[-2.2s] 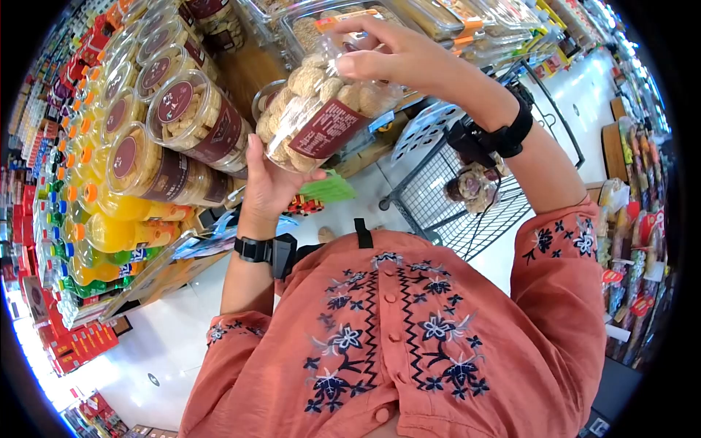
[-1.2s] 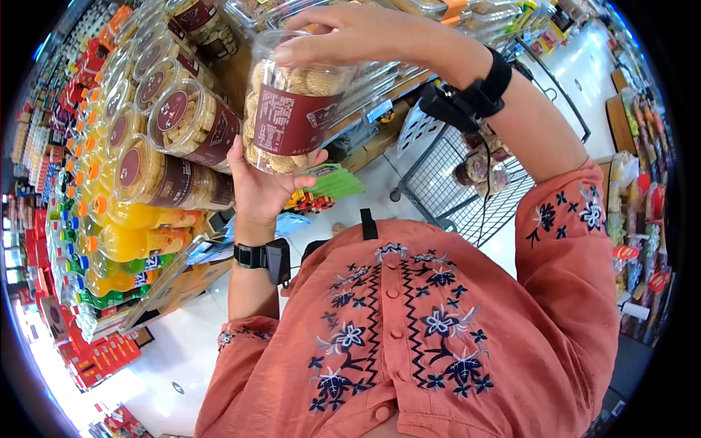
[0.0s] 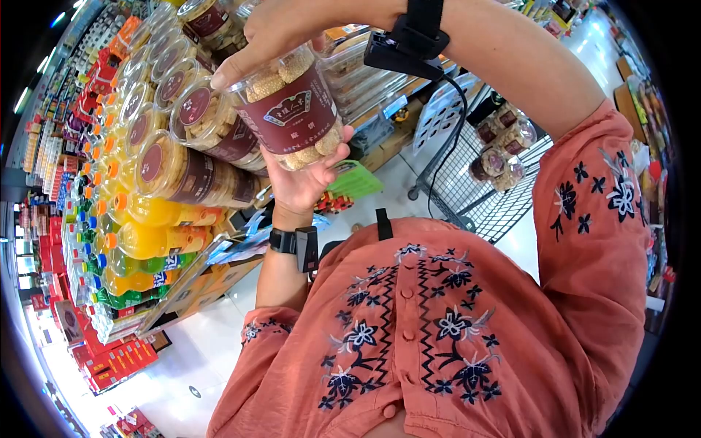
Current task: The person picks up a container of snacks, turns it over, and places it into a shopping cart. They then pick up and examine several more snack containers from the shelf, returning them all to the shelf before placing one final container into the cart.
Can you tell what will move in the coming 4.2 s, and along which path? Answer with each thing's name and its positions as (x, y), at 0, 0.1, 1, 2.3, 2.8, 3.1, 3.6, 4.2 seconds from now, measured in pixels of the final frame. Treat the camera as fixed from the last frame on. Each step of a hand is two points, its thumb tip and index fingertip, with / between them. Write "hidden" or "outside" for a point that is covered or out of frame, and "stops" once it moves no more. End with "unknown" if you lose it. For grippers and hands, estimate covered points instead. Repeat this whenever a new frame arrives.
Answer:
clear jar of round sesame biscuits with maroon label: (287, 107) (287, 109) (270, 110) (287, 105) (285, 109) (284, 107) (280, 109) (289, 114)
left hand: (261, 130)/(330, 111) (261, 131)/(328, 111) (263, 128)/(332, 117) (278, 123)/(331, 110) (277, 120)/(327, 107) (274, 120)/(321, 107) (266, 123)/(298, 102) (260, 114)/(285, 90)
right hand: (223, 83)/(278, 53) (226, 83)/(278, 52) (248, 91)/(281, 58) (296, 84)/(285, 44) (305, 102)/(284, 52) (308, 119)/(272, 47) (302, 140)/(247, 58) (321, 139)/(257, 68)

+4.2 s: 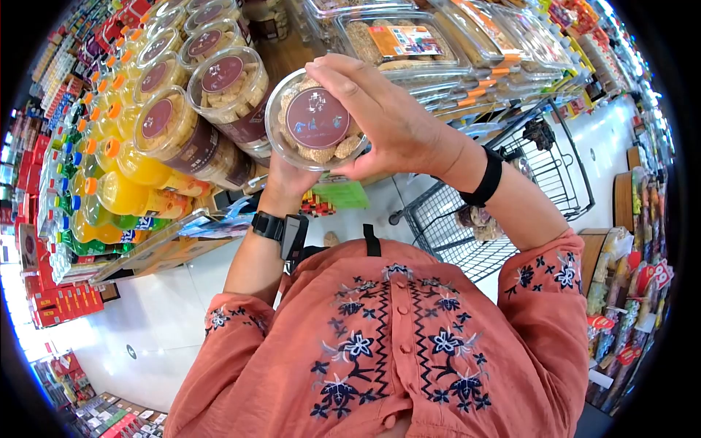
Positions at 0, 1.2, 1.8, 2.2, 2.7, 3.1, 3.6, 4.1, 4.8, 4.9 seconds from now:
clear jar of round sesame biscuits with maroon label: (318, 120) (368, 152) (400, 178) (385, 180) (367, 174) (359, 168) (351, 153) (334, 121) (324, 101) (322, 100)
left hand: (286, 108)/(316, 91) (293, 158)/(330, 146) (342, 192)/(377, 180) (345, 193)/(383, 176) (329, 197)/(371, 174) (314, 197)/(361, 168) (307, 180)/(357, 157) unknown
right hand: (342, 158)/(311, 69) (424, 160)/(418, 101) (452, 160)/(428, 119) (414, 154)/(401, 105) (399, 146)/(372, 101) (396, 146)/(368, 91) (379, 119)/(362, 77) (339, 73)/(338, 55) (298, 53)/(353, 57) (295, 57)/(336, 54)

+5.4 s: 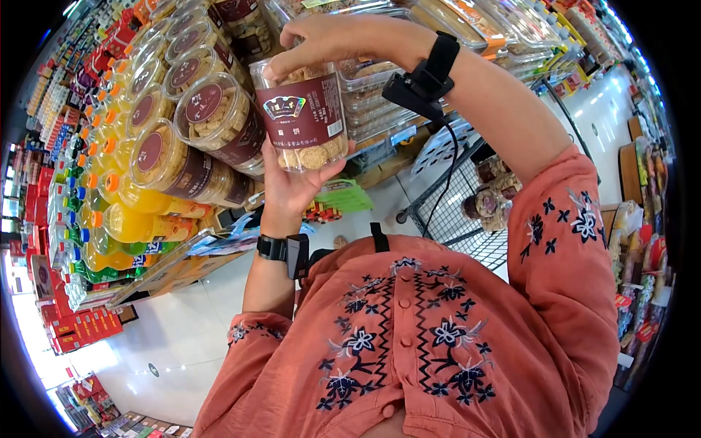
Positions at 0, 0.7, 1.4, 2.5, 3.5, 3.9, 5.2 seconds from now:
clear jar of round sesame biscuits with maroon label: (302, 113) (290, 91) (289, 83) (279, 63) (261, 56) stops
clear snack jar with maroon label: (319, 132) (319, 132) (311, 133) (297, 107) stops
clear jar of round sesame biscuits with maroon label: hidden hidden hidden hidden hidden (525, 176) (524, 156)
left hand: (269, 130)/(318, 114) (281, 156)/(327, 159) (289, 141)/(330, 145) (278, 109)/(310, 101) (351, 156)/(352, 164) (418, 173)/(421, 179) (458, 144)/(457, 155)
right hand: (269, 82)/(291, 51) (282, 105)/(267, 46) (281, 95)/(270, 40) (276, 70)/(268, 26) (527, 52)/(523, 44) (532, 176)/(537, 182) (530, 157)/(544, 152)

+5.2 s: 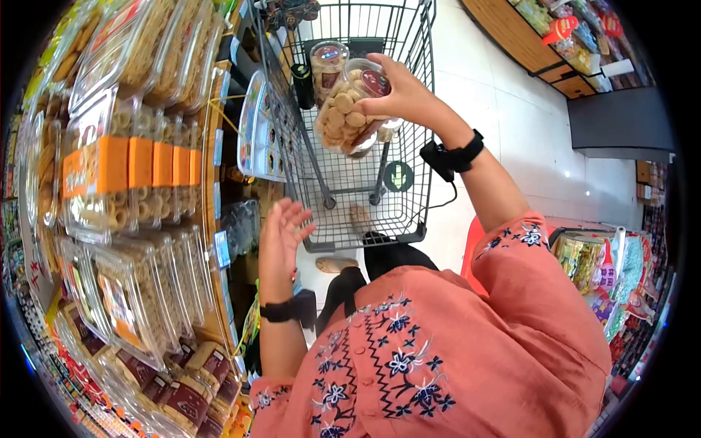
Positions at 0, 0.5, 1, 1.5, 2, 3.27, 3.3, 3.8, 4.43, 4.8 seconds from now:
clear jar of round sesame biscuits with maroon label: (353, 107) (269, 255) (193, 369) (167, 413) (164, 411) (163, 406) (164, 406) (169, 410) (175, 413) (175, 413)
left hand: (274, 207)/(288, 201) (201, 285)/(255, 225) (172, 383)/(182, 331) (163, 396)/(168, 366) (170, 426)/(160, 378) (169, 414)/(168, 383) (169, 413)/(169, 382) (170, 416)/(169, 384) outside/(160, 397) (173, 437)/(160, 397)
right hand: (359, 108)/(372, 59) (272, 291)/(248, 149) (160, 426)/(116, 308) outside/(113, 414) outside/(84, 384) outside/(82, 368) outside/(84, 369) outside/(113, 396) outside/(139, 380) outside/(132, 371)

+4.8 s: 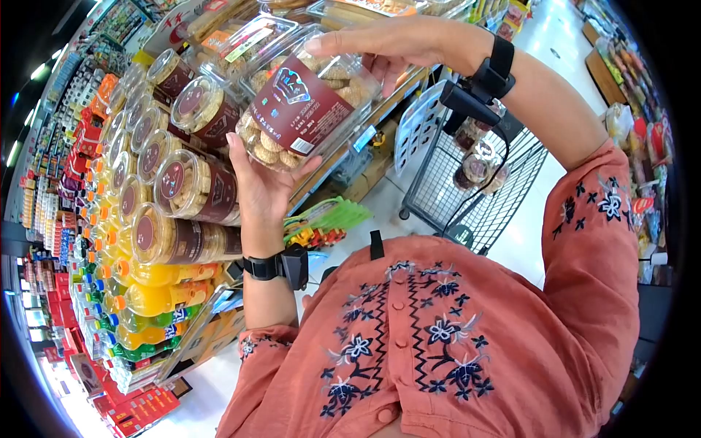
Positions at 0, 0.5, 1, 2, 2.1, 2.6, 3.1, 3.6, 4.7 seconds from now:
clear jar of round sesame biscuits with maroon label: (306, 105) (304, 108) (315, 110) (274, 129) (267, 133) (254, 163) (241, 160) (274, 150) (280, 184)
left hand: (226, 134)/(269, 111) (224, 137)/(269, 114) (271, 163)/(300, 127) (268, 187)/(282, 148) (259, 188)/(275, 148) (228, 193)/(264, 158) (225, 200)/(255, 152) (242, 182)/(264, 149) (253, 203)/(262, 181)
right hand: (315, 52)/(327, 58) (315, 52)/(318, 58) (298, 46)/(310, 42) (253, 82)/(247, 41) (245, 90)/(236, 47) (220, 156)/(208, 90) (254, 198)/(246, 97) (306, 202)/(285, 111) (314, 210)/(277, 134)

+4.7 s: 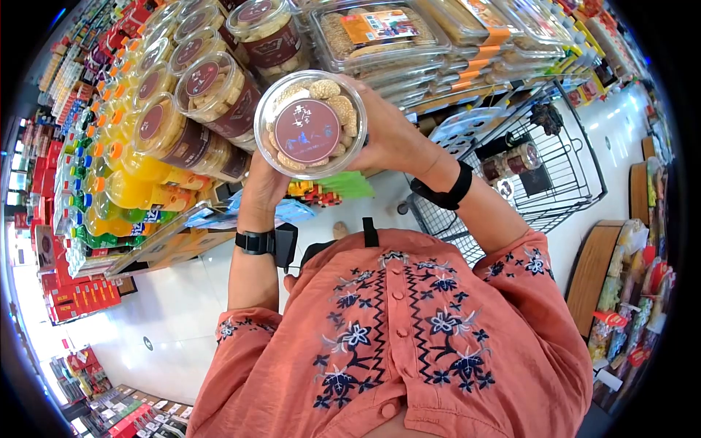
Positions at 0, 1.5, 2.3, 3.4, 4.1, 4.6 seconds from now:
clear jar of round sesame biscuits with maroon label: (311, 125) (303, 114) (302, 95) (309, 97) hidden hidden
left hand: (274, 133)/(291, 116) (279, 129)/(298, 137) (297, 121)/(306, 121) (369, 155)/(373, 164) (441, 168)/(433, 178) (448, 175)/(440, 184)
right hand: (332, 165)/(331, 75) (314, 143)/(335, 106) (315, 143)/(331, 111) (398, 161)/(397, 162) (492, 197)/(505, 202) (478, 196)/(499, 194)

